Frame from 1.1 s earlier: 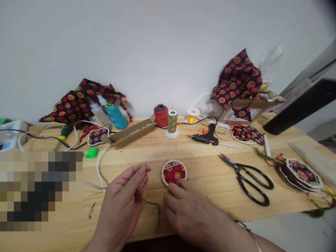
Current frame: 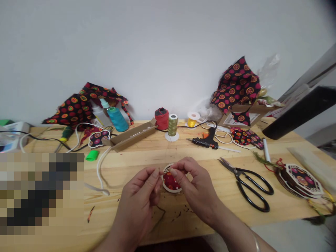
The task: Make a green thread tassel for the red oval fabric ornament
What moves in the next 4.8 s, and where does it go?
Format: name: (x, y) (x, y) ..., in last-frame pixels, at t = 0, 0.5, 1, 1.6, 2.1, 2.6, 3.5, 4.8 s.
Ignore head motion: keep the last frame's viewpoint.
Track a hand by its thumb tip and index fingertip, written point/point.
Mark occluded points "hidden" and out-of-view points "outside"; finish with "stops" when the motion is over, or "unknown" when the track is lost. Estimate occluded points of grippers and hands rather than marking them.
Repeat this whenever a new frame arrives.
red oval fabric ornament: (171, 179) (170, 178) (190, 168) (193, 173) stops
green thread bundle: (161, 210) (153, 207) (158, 206) (162, 206) (162, 206) (164, 209) (166, 211) (170, 211)
left hand: (163, 170)/(163, 174) (151, 167)/(150, 168) (158, 166)/(157, 168) (162, 167)/(162, 170) (161, 166)/(165, 168) (168, 171)/(170, 181) (176, 176)/(180, 183) (176, 177)/(183, 183)
right hand: (173, 172)/(171, 170) (167, 190)/(170, 158) (189, 174)/(188, 151) (171, 171)/(168, 167) (174, 176)/(176, 181) (172, 178)/(173, 187) (177, 177)/(167, 165) (180, 172)/(178, 181)

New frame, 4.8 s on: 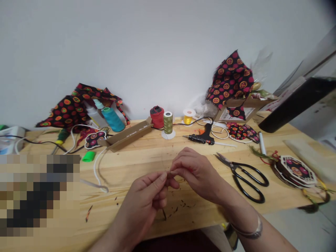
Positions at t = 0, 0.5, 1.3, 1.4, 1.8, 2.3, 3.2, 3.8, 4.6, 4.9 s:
green thread bundle: (164, 206) (167, 189) (168, 189) (168, 189) (171, 179) (170, 176) (168, 175) (159, 175) (163, 180) (160, 177)
left hand: (170, 173)/(177, 179) (173, 174)/(176, 182) (172, 178)/(176, 184) (171, 177)/(176, 181) (171, 175)/(178, 177) (171, 175)/(177, 177) (173, 179)/(175, 179) (158, 165)/(159, 160) (157, 168)/(158, 155) (155, 165)/(156, 157)
right hand: (174, 168)/(173, 177) (175, 165)/(170, 169) (170, 172)/(173, 181) (171, 172)/(173, 181) (174, 166)/(174, 174) (174, 162)/(175, 169) (168, 161)/(167, 168) (161, 164)/(148, 160) (160, 172)/(154, 182) (166, 162)/(160, 167)

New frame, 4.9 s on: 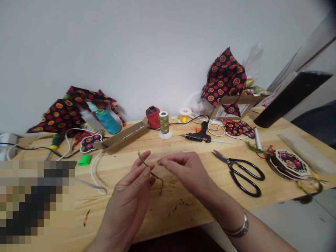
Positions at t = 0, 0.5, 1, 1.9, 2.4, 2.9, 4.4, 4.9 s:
green thread bundle: (156, 177) (154, 175) (145, 171) (144, 168) (131, 127) (131, 160) (149, 181) (165, 185)
left hand: (151, 166)/(151, 157) (148, 165)/(148, 156) (144, 168)/(147, 165) unknown
right hand: (162, 161)/(156, 167) (163, 159)/(151, 154) (152, 173)/(153, 184) (161, 142)/(161, 146) (154, 98)/(154, 102) (218, 106)/(216, 123) (180, 160)/(181, 165) (182, 168)/(182, 175)

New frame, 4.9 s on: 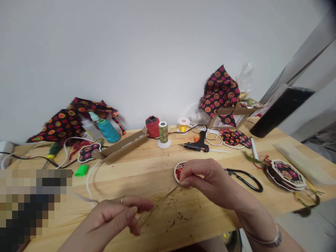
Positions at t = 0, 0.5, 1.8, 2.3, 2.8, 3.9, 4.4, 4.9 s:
black scissors: (243, 179) (243, 179) (233, 179) (206, 212) (190, 213) (189, 212) (188, 228) (238, 183)
green thread bundle: (164, 198) (167, 196) (152, 207) (152, 209) (158, 201) (158, 205) (150, 211) (151, 213)
right hand: (181, 181)/(181, 188) (171, 185)/(169, 197) (242, 185)/(236, 178) (209, 235)/(198, 216) (182, 230)/(182, 228) (180, 231)/(181, 234) (197, 248)/(198, 247) (241, 187)/(245, 194)

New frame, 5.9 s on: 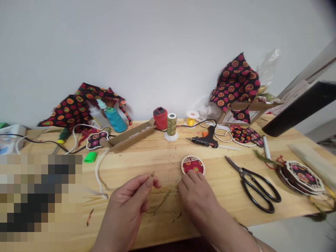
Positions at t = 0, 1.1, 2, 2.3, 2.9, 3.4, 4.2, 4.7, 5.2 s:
green thread bundle: (160, 202) (175, 185) (172, 182) (173, 184) (176, 187) (176, 186) (173, 182) (163, 185) (161, 178)
left hand: (157, 179)/(159, 178) (173, 182)/(178, 187) (173, 183)/(178, 193) (174, 183)/(176, 197) (177, 186)/(176, 208) (178, 186)/(184, 197) (176, 186)/(179, 185) (160, 169)/(159, 155) (158, 171)/(160, 163)
right hand: (183, 189)/(182, 193) (176, 177)/(178, 179) (176, 182)/(176, 189) (177, 178)/(176, 186) (175, 191)/(172, 182) (175, 182)/(182, 189) (175, 176)/(172, 179) (164, 169)/(152, 158) (162, 180)/(165, 193)

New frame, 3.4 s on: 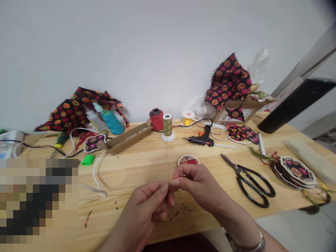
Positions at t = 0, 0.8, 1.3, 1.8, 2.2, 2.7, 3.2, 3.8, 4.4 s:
green thread bundle: (170, 184) (167, 181) (157, 184) (155, 177) (157, 178) (163, 185) (164, 195) (156, 206) (154, 204)
left hand: (172, 184)/(178, 195) (170, 185)/(174, 184) (154, 169)/(154, 155) (152, 171)/(155, 163) (132, 176)/(135, 182) (135, 216)/(144, 236) (133, 191)/(146, 196) (168, 175)/(172, 186) (167, 178)/(169, 183)
right hand: (169, 181)/(176, 187) (169, 175)/(166, 178) (157, 168)/(146, 158) (156, 179)/(159, 191) (169, 175)/(169, 183) (173, 166)/(174, 175) (169, 174)/(168, 182) (168, 178)/(169, 189) (168, 171)/(168, 177)

